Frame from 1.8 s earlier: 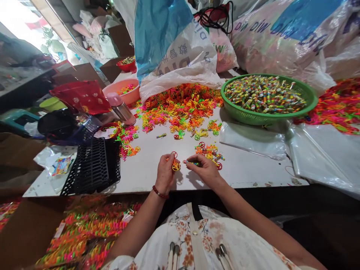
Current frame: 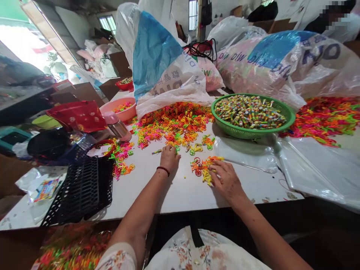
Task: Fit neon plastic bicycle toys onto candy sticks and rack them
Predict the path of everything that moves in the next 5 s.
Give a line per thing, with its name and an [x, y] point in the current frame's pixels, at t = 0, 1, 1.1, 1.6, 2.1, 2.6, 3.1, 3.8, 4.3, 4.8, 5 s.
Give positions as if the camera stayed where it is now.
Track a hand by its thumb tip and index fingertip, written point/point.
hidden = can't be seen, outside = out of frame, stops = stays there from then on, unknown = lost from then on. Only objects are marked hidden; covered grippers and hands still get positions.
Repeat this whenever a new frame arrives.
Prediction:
striped candy stick: [214, 170] [223, 162] stops
green toy bicycle: [176, 148] [143, 176] [145, 176] [171, 183] [171, 186] [175, 188] [175, 187] [192, 179] [209, 176] [225, 172] [225, 172]
striped candy stick: [157, 151] [159, 168] [159, 170] [175, 188] [178, 188] [180, 186] [181, 186] [201, 179] [216, 174] [231, 169] [231, 169]
orange toy bicycle with yellow wheels: hidden [171, 148] [171, 148] [171, 148] [171, 148] [171, 148] [171, 148] [171, 148] [168, 147] [160, 169] [164, 175]
striped candy stick: hidden hidden hidden hidden hidden hidden hidden hidden hidden [177, 156] [180, 167]
left hand: [180, 155]/[177, 151] [138, 179]/[140, 179] [141, 180]/[142, 178] [167, 174]/[170, 179] [167, 176]/[169, 176] [172, 178]/[175, 178] [172, 177]/[175, 179] [181, 166]/[183, 170] [171, 154]/[171, 152] [164, 172]/[160, 168] [163, 170]/[162, 174]

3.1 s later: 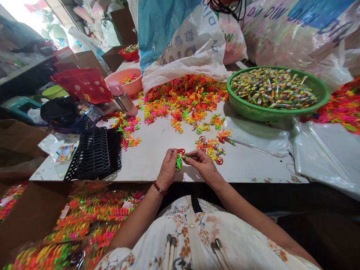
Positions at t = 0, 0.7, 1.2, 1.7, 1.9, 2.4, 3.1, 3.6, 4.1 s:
green toy bicycle: [179, 160] [196, 155] [215, 153] [232, 152] stops
striped candy stick: [187, 157] [204, 156] [223, 152] [241, 148] stops
orange toy bicycle with yellow wheels: [177, 126] [177, 126] [174, 124] [165, 144] [169, 149] [182, 153] [183, 156] [186, 157] [186, 155]
striped candy stick: hidden hidden hidden [183, 133] [186, 143] [188, 153] [191, 156] stops
left hand: [177, 151]/[180, 153] [187, 141]/[189, 146] [177, 131]/[177, 129] [169, 147]/[166, 144] [169, 145]/[167, 148] [182, 147]/[180, 152] [182, 148]/[181, 154] [185, 150]/[184, 156] [185, 150]/[184, 157]
right hand: [185, 159]/[186, 156] [207, 156]/[203, 153] [204, 132]/[201, 133] [182, 133]/[181, 131] [181, 143]/[180, 143] [187, 154]/[186, 154] [189, 157]/[187, 155] [191, 155]/[191, 154] [190, 158]/[189, 159]

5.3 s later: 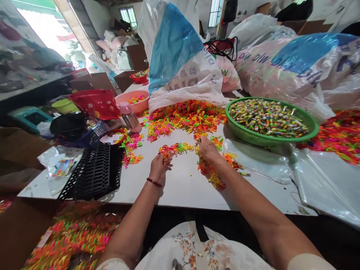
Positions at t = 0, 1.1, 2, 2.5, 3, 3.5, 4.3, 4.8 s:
yellow toy bicycle with red wheels: [165, 159] [185, 195] [177, 197] [177, 197] [178, 197] [184, 199] hidden hidden
striped candy stick: hidden [190, 205] [187, 193] [186, 195] [185, 196] [191, 205] hidden hidden
red-orange toy bicycle: [173, 150] [175, 163] stops
green and yellow toy bicycle: [183, 148] [182, 158] stops
left hand: [164, 152]/[166, 156] [183, 191]/[188, 187] [176, 185]/[173, 185] [176, 185]/[173, 185] [177, 184]/[173, 184] [185, 184]/[181, 185] [164, 161]/[167, 161] [159, 171]/[162, 163]
right hand: [201, 144]/[198, 143] [186, 197]/[187, 200] [185, 196]/[182, 193] [184, 198]/[182, 194] [184, 199]/[181, 194] [188, 204]/[179, 201] [205, 146]/[202, 145] [196, 144]/[194, 140]

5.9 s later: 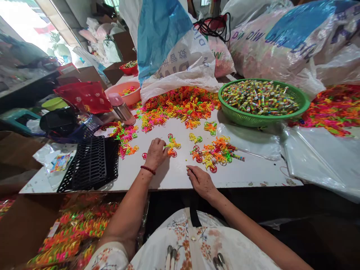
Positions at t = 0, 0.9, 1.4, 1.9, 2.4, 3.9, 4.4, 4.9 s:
red-orange toy bicycle: [169, 151] [163, 145] [181, 171] [179, 175] [178, 179] hidden hidden hidden
striped candy stick: [189, 170] [190, 170] [189, 171] [185, 173] [186, 177] hidden hidden hidden
pink toy bicycle with yellow wheels: [162, 156] [162, 156] [162, 156] [162, 156] [162, 156] [150, 143] [163, 160] [160, 162]
left hand: [168, 147]/[167, 147] [165, 147]/[164, 141] [179, 176]/[176, 171] [179, 172]/[174, 163] [177, 168]/[177, 173] [155, 145]/[154, 144] [167, 159]/[165, 159] [164, 158]/[162, 159]
right hand: [190, 172]/[185, 167] [191, 173]/[186, 167] [188, 174]/[186, 173] [184, 175]/[179, 170] [184, 177]/[183, 175] [195, 144]/[195, 146] [201, 128]/[203, 125] unknown

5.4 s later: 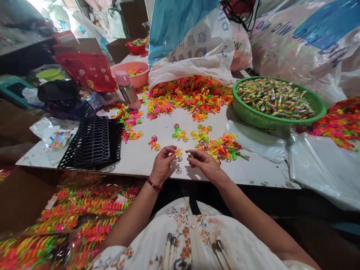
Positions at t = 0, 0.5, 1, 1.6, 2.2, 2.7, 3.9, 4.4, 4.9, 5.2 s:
pink toy bicycle with yellow wheels: [177, 154] [178, 160] [181, 161] [180, 164] [205, 146] hidden hidden hidden hidden hidden
striped candy stick: [190, 153] [185, 160] [188, 159] [187, 163] [215, 151] hidden hidden hidden hidden hidden
orange toy bicycle with red and yellow wheels: [154, 143] [154, 143] [154, 143] [154, 143] [154, 140] [162, 143] [162, 136] [162, 137] [159, 139] [161, 152]
striped candy stick: hidden hidden hidden hidden hidden hidden hidden [180, 112] [182, 135] [178, 155]
left hand: [177, 156]/[174, 152] [179, 154]/[174, 152] [179, 153]/[176, 156] [177, 154]/[176, 158] [165, 142]/[165, 144] [164, 140]/[160, 141] [161, 137]/[161, 138] [161, 137]/[161, 137] [158, 136]/[157, 136] [160, 142]/[158, 145]
right hand: [188, 159]/[185, 153] [183, 163]/[178, 159] [185, 162]/[184, 159] [184, 164]/[181, 165] [210, 154]/[208, 150] [205, 138]/[203, 140] [181, 109]/[182, 105] [180, 116]/[181, 115] [179, 130]/[183, 131] [181, 155]/[182, 155]

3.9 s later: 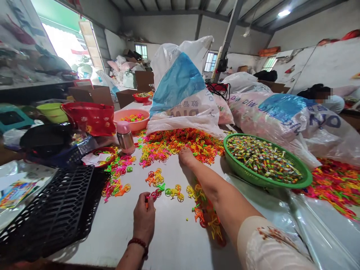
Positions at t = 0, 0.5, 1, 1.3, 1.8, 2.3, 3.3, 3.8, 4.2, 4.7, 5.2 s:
orange toy bicycle with red and yellow wheels: [152, 197] [152, 198] [149, 202] [149, 231] [169, 255] [169, 256] [209, 226] hidden hidden hidden hidden
striped candy stick: hidden [174, 162] [177, 201] [171, 236] [178, 243] [177, 245] [212, 235] hidden hidden hidden hidden
orange and yellow toy bicycle: [155, 178] [155, 178] [155, 178] [155, 178] [155, 178] [155, 178] [155, 178] [155, 178] [158, 183] [161, 199] [173, 227]
striped candy stick: hidden hidden hidden hidden hidden hidden hidden [191, 255] [189, 254] [187, 253] [191, 237]
left hand: [151, 196]/[151, 196] [151, 196]/[151, 195] [148, 196]/[146, 194] [150, 209]/[146, 212] [166, 228]/[163, 227] [166, 226]/[164, 226] [161, 191]/[159, 188] [133, 184]/[130, 178] [155, 184]/[151, 185] [162, 200]/[157, 198] [175, 215]/[172, 220]
right hand: [176, 158]/[177, 153] [175, 167]/[175, 166] [175, 196]/[178, 194] [176, 237]/[176, 235] [177, 248]/[174, 236] [179, 244]/[174, 245] [206, 229]/[199, 220] [177, 254]/[176, 256] unknown

